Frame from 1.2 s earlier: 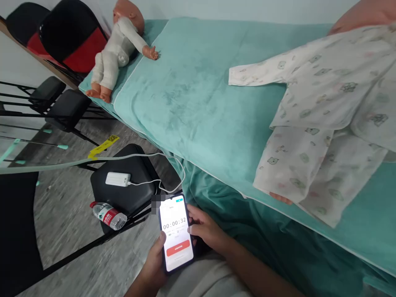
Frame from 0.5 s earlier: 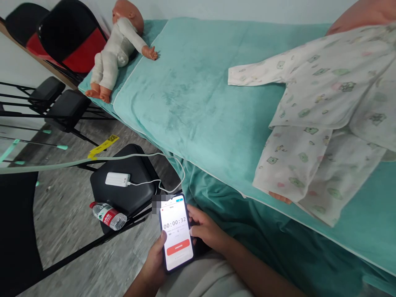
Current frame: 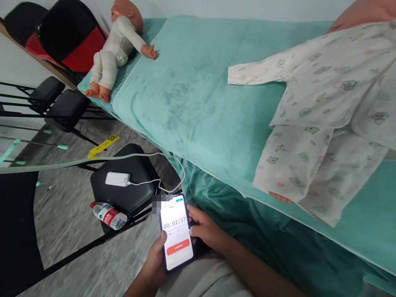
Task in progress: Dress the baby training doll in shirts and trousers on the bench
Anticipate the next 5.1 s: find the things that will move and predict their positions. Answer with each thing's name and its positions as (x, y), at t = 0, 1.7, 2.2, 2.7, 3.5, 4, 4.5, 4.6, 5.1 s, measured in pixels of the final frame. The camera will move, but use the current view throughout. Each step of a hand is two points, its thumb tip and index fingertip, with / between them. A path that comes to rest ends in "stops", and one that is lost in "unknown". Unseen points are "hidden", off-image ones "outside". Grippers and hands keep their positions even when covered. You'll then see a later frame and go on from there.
black smartphone: (176, 233) (127, 198) hidden hidden hidden hidden hidden hidden hidden
white printed baby shirt: (337, 82) (337, 82) (337, 82) (337, 82) (343, 92) (348, 92) (354, 94) (354, 93) (350, 92)

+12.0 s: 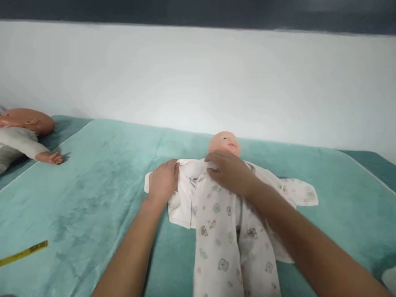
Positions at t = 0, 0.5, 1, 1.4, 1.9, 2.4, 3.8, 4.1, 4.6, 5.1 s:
baby training doll with white body: (228, 195) (228, 195) (246, 207) (237, 214) (231, 199) (231, 205) (219, 203) (219, 203) (225, 208) (227, 204)
white printed baby shirt: (187, 188) (185, 196) (200, 194) (192, 200) (186, 199) (266, 220) (282, 213) (287, 217) (299, 229) (359, 288)
white printed baby trousers: (234, 243) (234, 243) (234, 243) (234, 243) (234, 243) (234, 243) (234, 243) (234, 243) (234, 243) (233, 262)
left hand: (178, 167)/(177, 168) (175, 169)/(176, 170) (166, 175)/(170, 172) (173, 186)/(174, 172) (161, 190)/(162, 179) (261, 181)/(259, 172) (258, 181)/(257, 169) (261, 183)/(259, 172) (271, 189)/(271, 180) (216, 207)/(199, 189)
right hand: (210, 170)/(205, 165) (185, 179)/(186, 173) (202, 170)/(209, 163) (190, 180)/(192, 169) (271, 197)/(264, 182) (269, 199)/(268, 181) (313, 194)/(310, 195) (307, 192)/(305, 190) (318, 191)/(309, 186) (257, 206)/(251, 184)

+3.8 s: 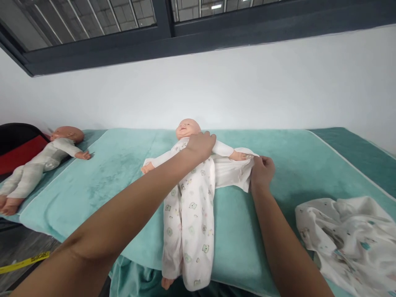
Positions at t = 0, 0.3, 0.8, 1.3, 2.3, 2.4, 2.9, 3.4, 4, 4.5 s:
white printed baby trousers: (190, 223) (190, 223) (190, 223) (193, 213) (188, 220) (189, 219) (190, 226) (192, 215) (191, 222) (194, 221)
left hand: (209, 151)/(211, 144) (213, 152)/(214, 146) (220, 156)/(223, 151) (181, 169)/(176, 162) (165, 169)/(166, 176) (167, 169)/(169, 175) (178, 191)/(175, 181) (179, 178)/(174, 181) (178, 180)/(174, 186) (179, 199)/(173, 199)
right hand: (256, 158)/(256, 160) (252, 157)/(253, 157) (257, 155)/(255, 154) (205, 165)/(208, 155) (212, 171)/(213, 171) (210, 174)/(211, 170) (207, 183)/(214, 177) (205, 169)/(206, 167) (207, 182)/(214, 186) (210, 196)/(214, 197)

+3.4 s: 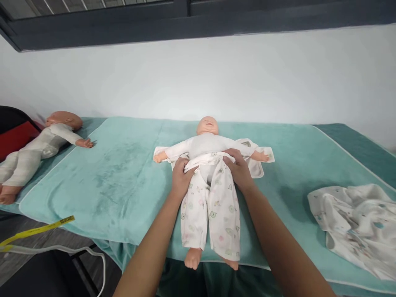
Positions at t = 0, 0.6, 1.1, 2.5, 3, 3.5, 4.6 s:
baby training doll with white body: (209, 158) (207, 161) (209, 166) (209, 162) (209, 162) (209, 162) (199, 147)
white printed baby trousers: (210, 202) (209, 209) (211, 209) (213, 223) outside (148, 251) (156, 203)
left hand: (196, 166)/(190, 169) (194, 168)/(190, 174) (197, 187)/(191, 187) (206, 250)/(201, 218) outside/(204, 287) (106, 255)/(91, 232) (197, 175)/(188, 159)
right hand: (224, 157)/(223, 156) (226, 169)/(232, 174) (228, 184)/(232, 185) (223, 252)/(226, 234) outside (168, 267)/(182, 251) (201, 124)/(201, 128)

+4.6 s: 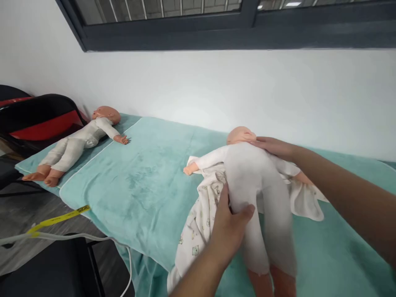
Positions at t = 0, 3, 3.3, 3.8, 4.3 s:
baby training doll with white body: (251, 169) (181, 150) stops
white printed baby shirt: (303, 200) outside hidden hidden hidden
white printed baby trousers: (196, 227) outside hidden hidden hidden
white baby garment with faint print: outside outside outside outside (374, 242)
left hand: (251, 206)/(233, 180) outside unknown

